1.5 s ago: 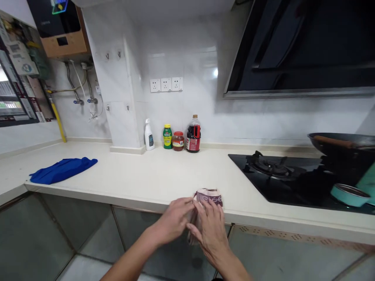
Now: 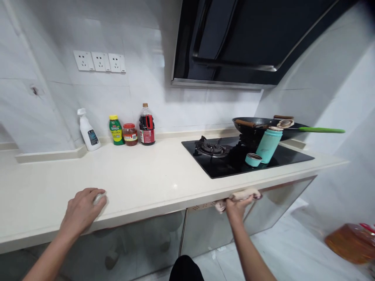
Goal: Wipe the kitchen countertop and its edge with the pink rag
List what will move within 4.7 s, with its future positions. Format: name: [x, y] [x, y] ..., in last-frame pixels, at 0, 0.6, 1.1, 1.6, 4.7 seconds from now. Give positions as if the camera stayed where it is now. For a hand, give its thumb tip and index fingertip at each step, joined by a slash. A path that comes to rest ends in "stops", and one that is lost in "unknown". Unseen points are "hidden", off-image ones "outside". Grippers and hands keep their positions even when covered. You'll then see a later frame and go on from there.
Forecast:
pink rag with purple band: [239, 198] [203, 212] [247, 205] hidden [136, 240]
left hand: [102, 196]/[104, 194] [102, 195]/[102, 194] [104, 196]/[103, 194] [103, 194]/[101, 196] [100, 205]/[105, 202]
right hand: [226, 195]/[251, 192] [204, 221]/[199, 207] [237, 192]/[241, 187] unknown

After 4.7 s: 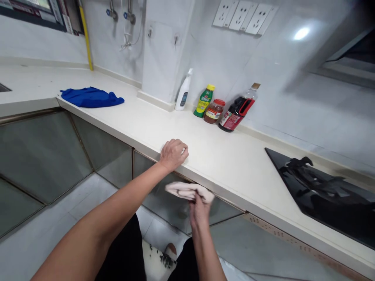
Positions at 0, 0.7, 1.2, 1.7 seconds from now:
pink rag with purple band: [190, 192] [165, 214] [181, 185] [197, 195]
left hand: [185, 151]/[187, 151] [160, 197]/[165, 195] [187, 189]/[172, 183] [201, 198]/[187, 186]
right hand: [195, 193]/[201, 191] [184, 208]/[178, 197] [226, 177]/[225, 168] [229, 176]/[227, 168]

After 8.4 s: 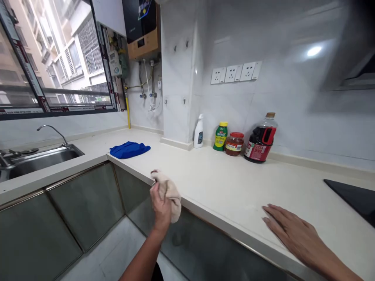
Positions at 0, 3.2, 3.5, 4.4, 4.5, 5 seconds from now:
pink rag with purple band: [168, 195] [199, 197] [199, 199] [326, 262] outside [327, 256]
left hand: [167, 192]/[159, 184] [206, 189]/[201, 187] unknown

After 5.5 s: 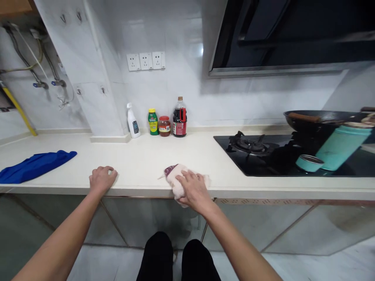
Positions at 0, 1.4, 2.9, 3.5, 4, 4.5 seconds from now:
pink rag with purple band: [182, 182] [173, 183] [211, 173] [216, 179] [220, 185] [215, 187]
right hand: [179, 199]/[176, 178] [172, 204]/[168, 181] [220, 166]/[218, 160] unknown

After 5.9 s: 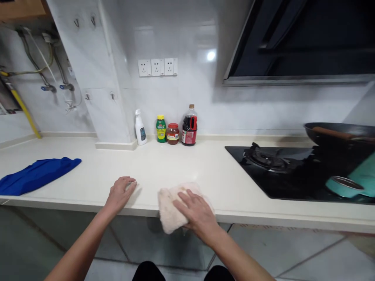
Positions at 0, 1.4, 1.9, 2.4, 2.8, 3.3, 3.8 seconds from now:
pink rag with purple band: [179, 207] [276, 209] [294, 188] [288, 184] [257, 186] [229, 159] [205, 151]
left hand: [135, 183]/[135, 182] [145, 182]/[144, 182] [145, 183]/[144, 183] [145, 183]/[143, 182] [145, 184]/[144, 183] [145, 189]/[142, 186] [146, 188]/[143, 185]
right hand: [182, 222]/[174, 203] [295, 226]/[278, 207] [291, 181]/[294, 174] [273, 176]/[280, 173] [246, 180]/[249, 173] [221, 157]/[223, 154] [200, 150]/[202, 147]

